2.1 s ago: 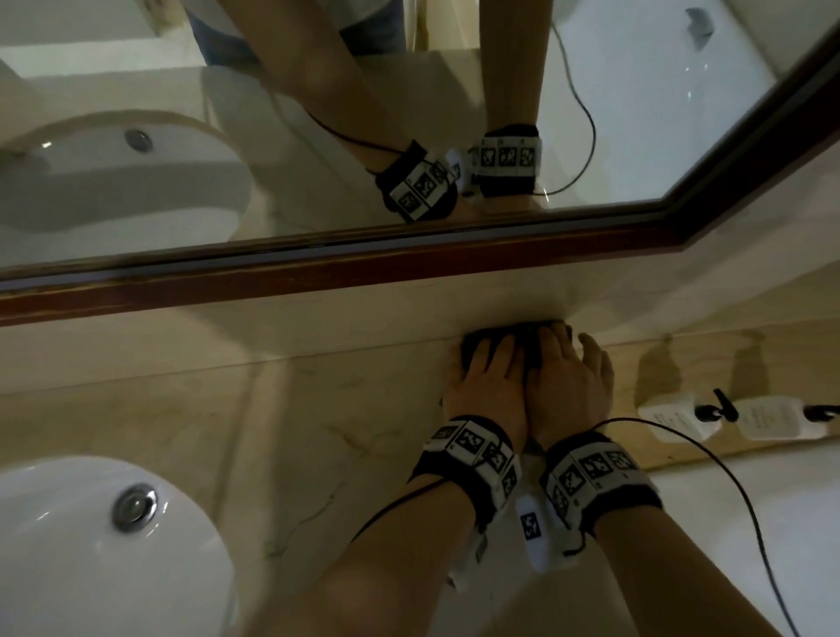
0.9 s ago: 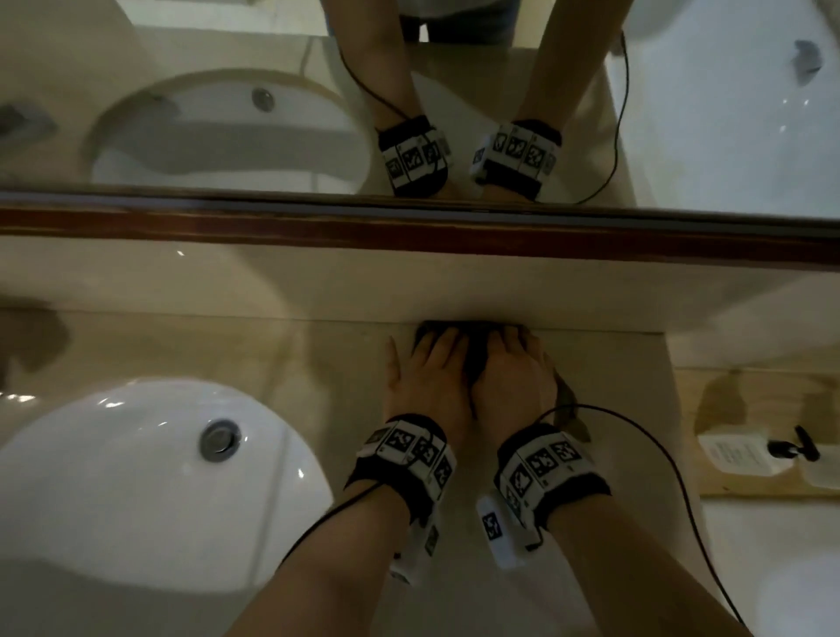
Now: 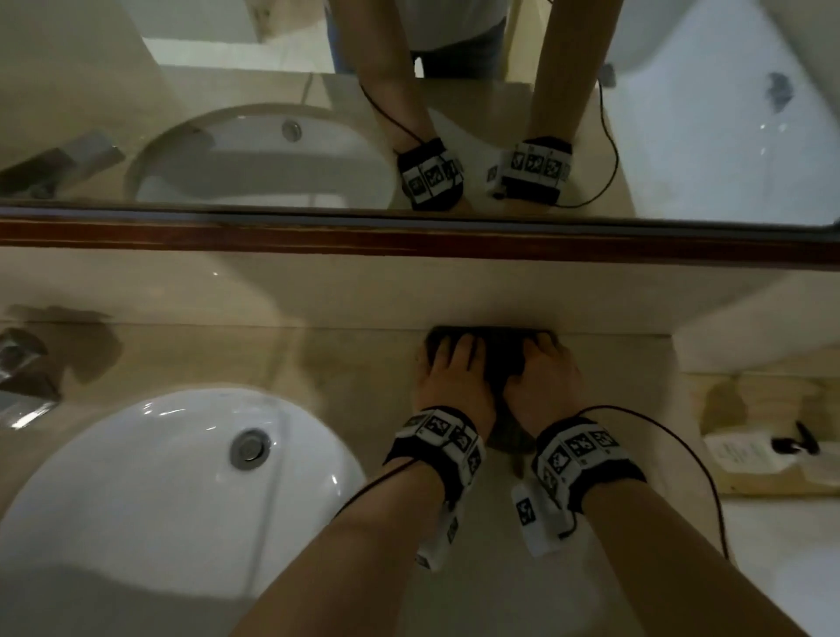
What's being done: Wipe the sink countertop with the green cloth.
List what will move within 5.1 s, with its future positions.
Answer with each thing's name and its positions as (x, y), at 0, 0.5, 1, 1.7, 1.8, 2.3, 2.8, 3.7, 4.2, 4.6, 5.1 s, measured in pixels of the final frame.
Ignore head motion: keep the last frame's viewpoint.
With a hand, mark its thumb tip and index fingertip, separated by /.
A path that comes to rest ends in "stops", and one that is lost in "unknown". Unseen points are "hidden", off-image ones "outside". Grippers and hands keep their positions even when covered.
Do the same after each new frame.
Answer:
dark green cloth: (497, 368) (536, 397) (549, 507) outside outside outside outside outside outside outside outside
left hand: (487, 375)/(479, 333) (533, 408)/(516, 361) (554, 528)/(520, 460) outside outside outside outside outside outside/(580, 589) outside outside/(739, 600)
right hand: (517, 381)/(524, 349) (549, 418)/(568, 363) (565, 527)/(584, 456) outside outside outside outside outside outside outside outside

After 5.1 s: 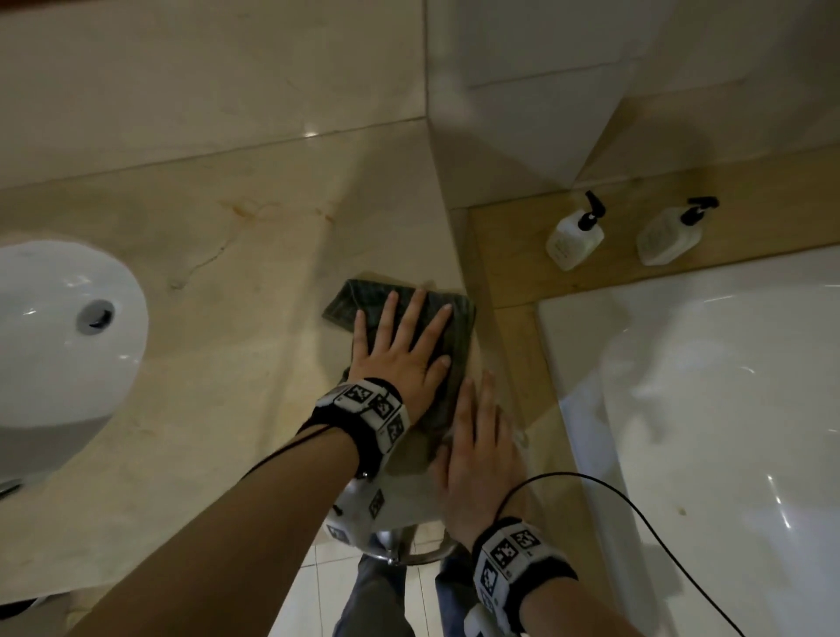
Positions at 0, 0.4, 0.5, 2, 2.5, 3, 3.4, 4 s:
dark green cloth: (404, 347) (408, 330) (408, 330) (130, 518) (8, 548) (136, 521) (38, 539) outside
left hand: (447, 352)/(446, 302) (458, 329)/(449, 280) (457, 330)/(448, 280) (169, 514)/(155, 458) (49, 525)/(29, 474) (175, 518)/(159, 462) (65, 543)/(69, 486) outside
right hand: (442, 445)/(468, 386) (436, 458)/(472, 386) (436, 458)/(474, 384) (415, 461)/(443, 394) (216, 483)/(232, 423) (212, 487)/(236, 428) (207, 495)/(230, 429) (221, 434)/(272, 422)

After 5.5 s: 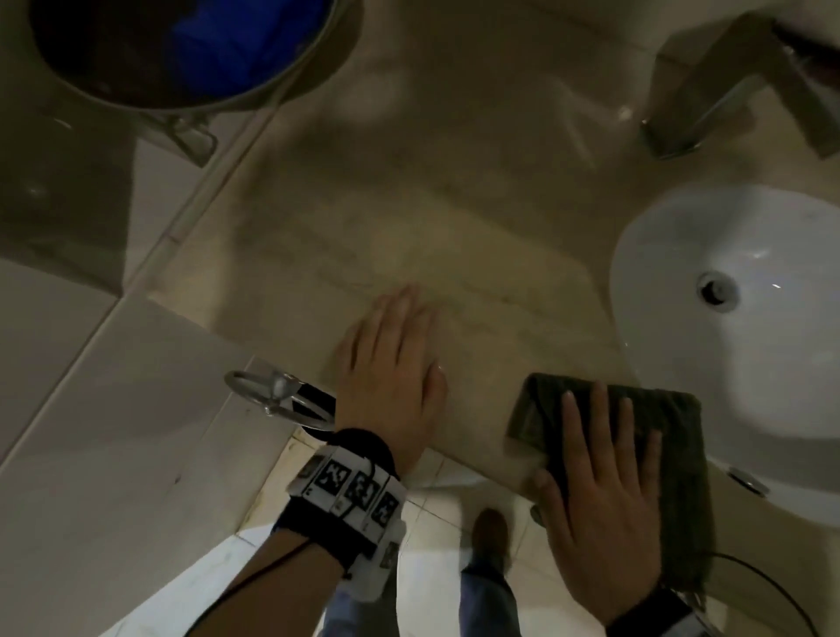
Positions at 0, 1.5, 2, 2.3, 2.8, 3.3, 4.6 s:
dark green cloth: (617, 470) (547, 330) (534, 377) (550, 295) (542, 355) (561, 266) (588, 257)
left hand: (434, 364)/(423, 307) (418, 333)/(402, 268) (418, 330)/(401, 266) (420, 333)/(401, 266) (421, 330)/(401, 265) (417, 333)/(401, 268) (626, 273)/(603, 210)
right hand: (540, 462)/(567, 402) (488, 322)/(515, 268) (472, 371)/(505, 316) (490, 286)/(523, 233) (478, 353)/(513, 295) (497, 256)/(535, 207) (640, 287)/(634, 221)

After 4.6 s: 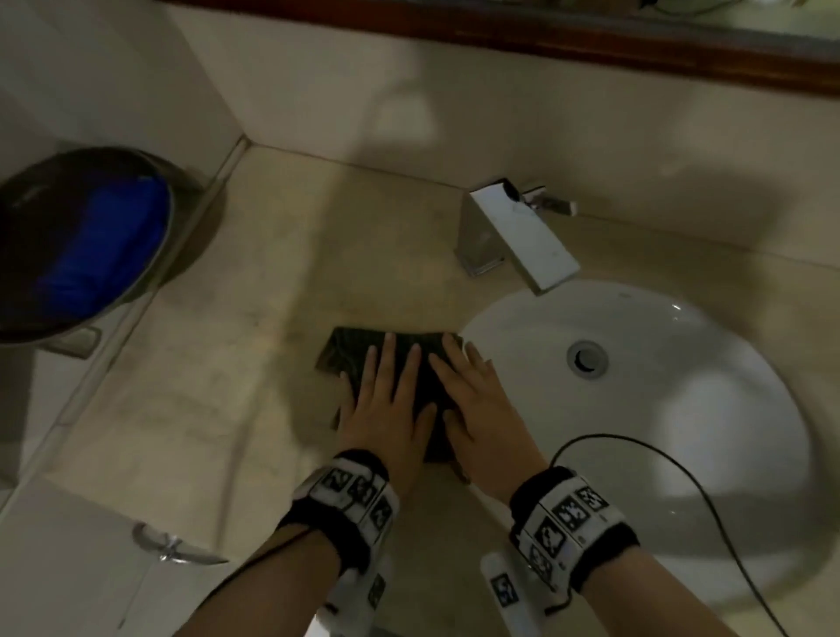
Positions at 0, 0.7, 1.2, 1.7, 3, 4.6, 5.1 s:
dark green cloth: (398, 386) (425, 290) (421, 321) (559, 347) (529, 280) (564, 344) (607, 316)
left hand: (434, 393)/(409, 340) (481, 307)/(446, 244) (458, 351)/(447, 295) (577, 347)/(571, 298) (488, 309)/(495, 307) (539, 333)/(537, 312) (547, 303)/(544, 283)
right hand: (447, 404)/(430, 349) (508, 359)/(504, 325) (484, 342)/(481, 322) (554, 338)/(548, 320) (520, 299)/(514, 281) (576, 357)/(567, 318) (595, 305)/(622, 284)

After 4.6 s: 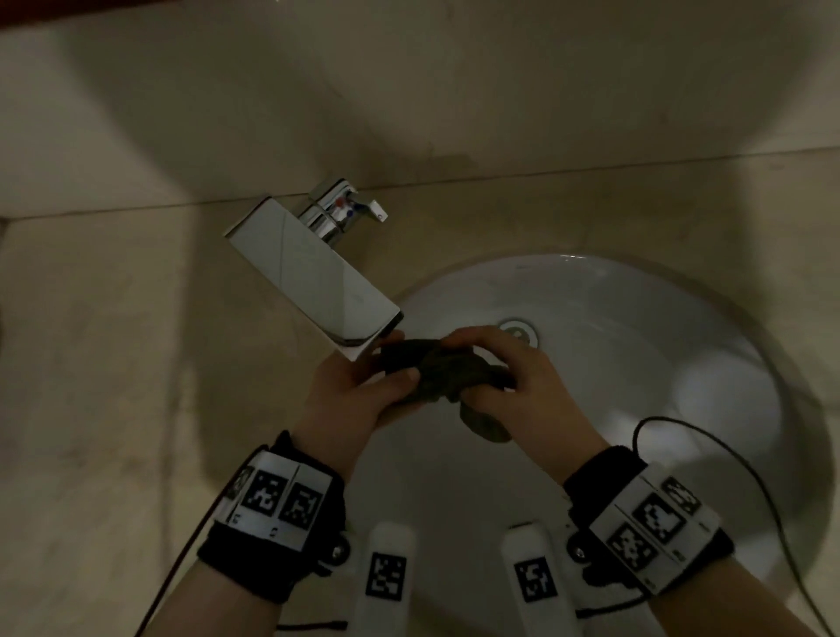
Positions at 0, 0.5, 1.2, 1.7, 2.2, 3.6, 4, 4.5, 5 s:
dark green cloth: (449, 376) (495, 317) (478, 269) (505, 252) (403, 244) (517, 195) (533, 189) (487, 207) (442, 200)
left hand: (417, 370)/(411, 338) (410, 332)/(408, 300) (374, 372)/(364, 367) (365, 370)/(370, 353) (365, 348)/(369, 401) (386, 380)/(379, 321) (384, 382)/(383, 297) (382, 382)/(375, 310) (380, 379)/(376, 340)
right hand: (465, 392)/(440, 346) (477, 307)/(504, 269) (468, 248)/(493, 227) (490, 229)/(514, 207) (393, 303)/(376, 253) (484, 237)/(485, 190) (520, 225)/(512, 168) (477, 234)/(496, 168) (435, 235)/(439, 174)

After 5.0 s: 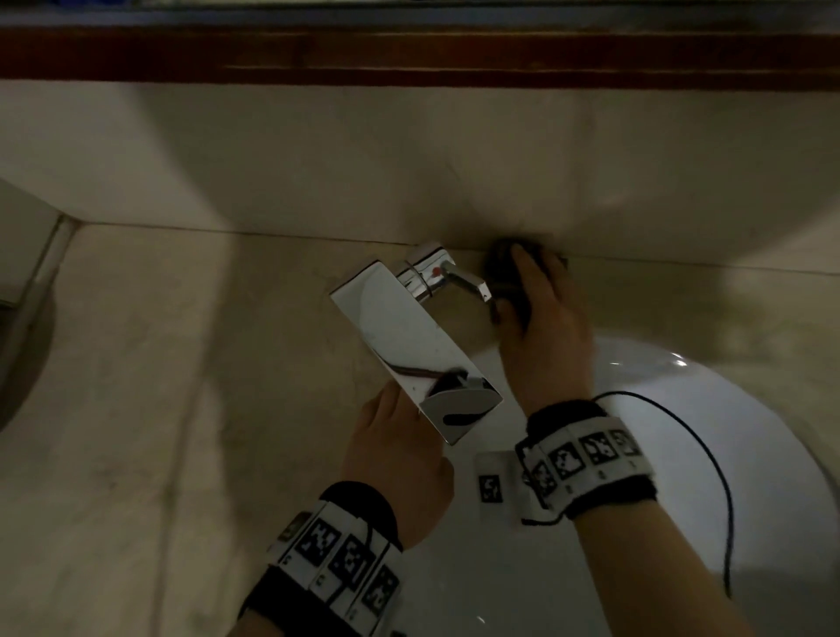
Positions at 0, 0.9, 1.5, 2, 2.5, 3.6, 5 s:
dark green cloth: (520, 272) (488, 275) (395, 245) (395, 250) (282, 258) (89, 236) (246, 349)
left hand: (441, 445)/(436, 400) (297, 336)/(330, 316) (367, 274)/(399, 248) (387, 293)/(402, 254) (270, 278)/(268, 246) (112, 248)/(84, 218) (257, 398)/(262, 336)
right hand: (507, 303)/(521, 247) (488, 325)/(503, 275) unknown

